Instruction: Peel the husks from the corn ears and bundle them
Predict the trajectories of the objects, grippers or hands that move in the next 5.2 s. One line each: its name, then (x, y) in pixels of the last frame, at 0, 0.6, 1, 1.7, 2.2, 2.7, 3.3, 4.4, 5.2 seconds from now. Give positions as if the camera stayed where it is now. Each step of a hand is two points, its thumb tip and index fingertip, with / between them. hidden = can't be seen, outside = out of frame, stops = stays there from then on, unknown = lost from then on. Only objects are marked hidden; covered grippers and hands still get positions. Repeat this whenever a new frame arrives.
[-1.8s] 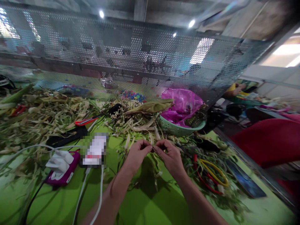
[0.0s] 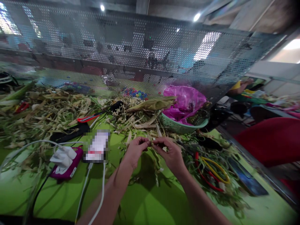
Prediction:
scissors with red and yellow handles: (208, 170) (208, 170) (208, 170) (208, 170) (207, 171) (212, 170) (189, 168) (175, 164) (197, 163)
left hand: (153, 142)/(149, 143) (156, 144)/(152, 144) (156, 143)/(153, 143) (155, 144)/(151, 144) (151, 141)/(149, 141) (150, 140)/(148, 141) (151, 139)/(148, 141) (153, 140)/(150, 143) (147, 139)/(147, 141)
right hand: (155, 145)/(154, 143) (156, 143)/(158, 145) (156, 144)/(157, 144) (156, 143)/(158, 145) (202, 158)/(198, 155) (215, 174)/(207, 156) (181, 170)/(178, 151) (168, 163)/(168, 157) (200, 161)/(196, 149)

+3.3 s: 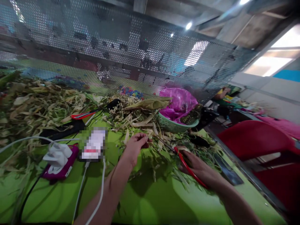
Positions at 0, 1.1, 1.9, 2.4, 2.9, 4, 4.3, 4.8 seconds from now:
scissors with red and yellow handles: (186, 162) (174, 160) (191, 159) (188, 155) stops
small pale corn husk piece: (150, 138) (150, 139) (147, 138) (149, 138) (150, 137) (159, 140) (155, 143) (158, 146)
bundle of knotted corn husk strips: (153, 164) (153, 164) (153, 164) (153, 164) (153, 164) (153, 165) (150, 146) (145, 140)
left hand: (151, 136)/(148, 138) (154, 137)/(150, 140) (147, 136)/(146, 138) (150, 136)/(148, 138) (150, 137)/(148, 138) (147, 161)/(151, 160) (145, 148)/(148, 146) (143, 142)/(144, 136)
right hand: (178, 165)/(174, 148) (166, 159)/(165, 153) (192, 157)/(188, 146) (155, 142)/(155, 139) (152, 140)/(153, 139) (160, 141)/(162, 139) (158, 144)/(158, 143) (160, 146)/(160, 147)

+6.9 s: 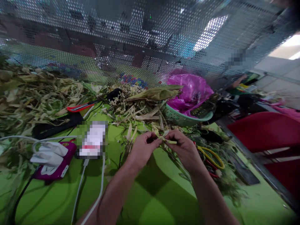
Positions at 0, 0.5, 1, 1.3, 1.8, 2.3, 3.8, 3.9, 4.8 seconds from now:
small pale corn husk piece: (168, 141) (168, 138) (166, 136) (163, 134) hidden hidden hidden hidden hidden
left hand: (165, 139)/(160, 142) (163, 138)/(160, 142) (162, 139)/(160, 142) (162, 139)/(160, 138) (160, 136)/(156, 135) (161, 138)/(160, 136) (161, 138)/(160, 137) (162, 139)/(160, 138) (156, 136)/(154, 135)
right hand: (165, 140)/(167, 142) (164, 140)/(166, 143) (165, 139)/(166, 137) (164, 138)/(166, 136) (160, 139)/(160, 141) (162, 138)/(161, 133) (162, 138)/(162, 135) (163, 137)/(162, 136) (184, 149)/(181, 148)

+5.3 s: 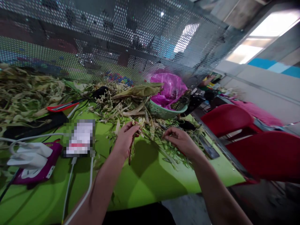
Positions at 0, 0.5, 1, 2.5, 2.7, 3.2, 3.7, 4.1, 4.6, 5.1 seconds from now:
bundle of knotted corn husk strips: (139, 130) (151, 133) (149, 132) (140, 124) (140, 125) (141, 126) stops
left hand: (140, 125)/(139, 125) (153, 135)/(154, 130) (149, 132)/(148, 130) (142, 124)/(140, 123) (142, 124)/(140, 124) (143, 125)/(141, 126) (143, 125)/(142, 125) (146, 127)/(144, 127) stops
right hand: (165, 137)/(165, 137) (162, 133)/(162, 131) (172, 125)/(173, 121) (145, 127)/(147, 125) (145, 127)/(146, 128) (145, 128)/(146, 130) (146, 130)/(144, 121) (152, 119)/(152, 119) (161, 120)/(160, 114) (148, 131)/(146, 128)

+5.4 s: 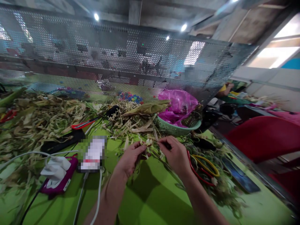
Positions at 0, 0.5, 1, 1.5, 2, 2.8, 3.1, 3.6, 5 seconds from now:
right hand: (160, 143)/(159, 145) (154, 147)/(154, 144) (153, 144)/(153, 145) (150, 148)/(153, 142) (155, 150)/(154, 151) (152, 149)/(148, 152) (152, 149)/(148, 152) (151, 148)/(150, 151) (149, 151)/(147, 154)

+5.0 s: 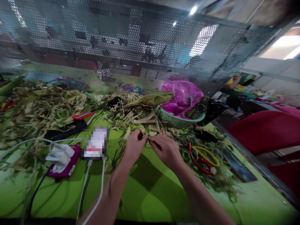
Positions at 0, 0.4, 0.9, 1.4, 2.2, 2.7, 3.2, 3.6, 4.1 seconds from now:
bundle of knotted corn husk strips: (147, 137) (153, 139) (150, 135) (153, 137) (153, 138) (153, 139) (151, 141) (153, 139) (151, 140)
left hand: (147, 137)/(145, 137) (150, 145)/(151, 146) (151, 136)/(148, 135) (148, 139)/(153, 136) (148, 135)/(149, 138) (151, 136)/(151, 138) (152, 143)/(152, 141) (153, 142)/(154, 141) (152, 140)/(149, 138)
right hand: (152, 141)/(150, 144) (155, 142)/(155, 145) (153, 139)/(152, 141) (156, 135)/(154, 138) (157, 138)/(158, 139) (155, 140)/(156, 141) (156, 142)/(155, 145) (158, 137)/(156, 137) (156, 142)/(155, 143)

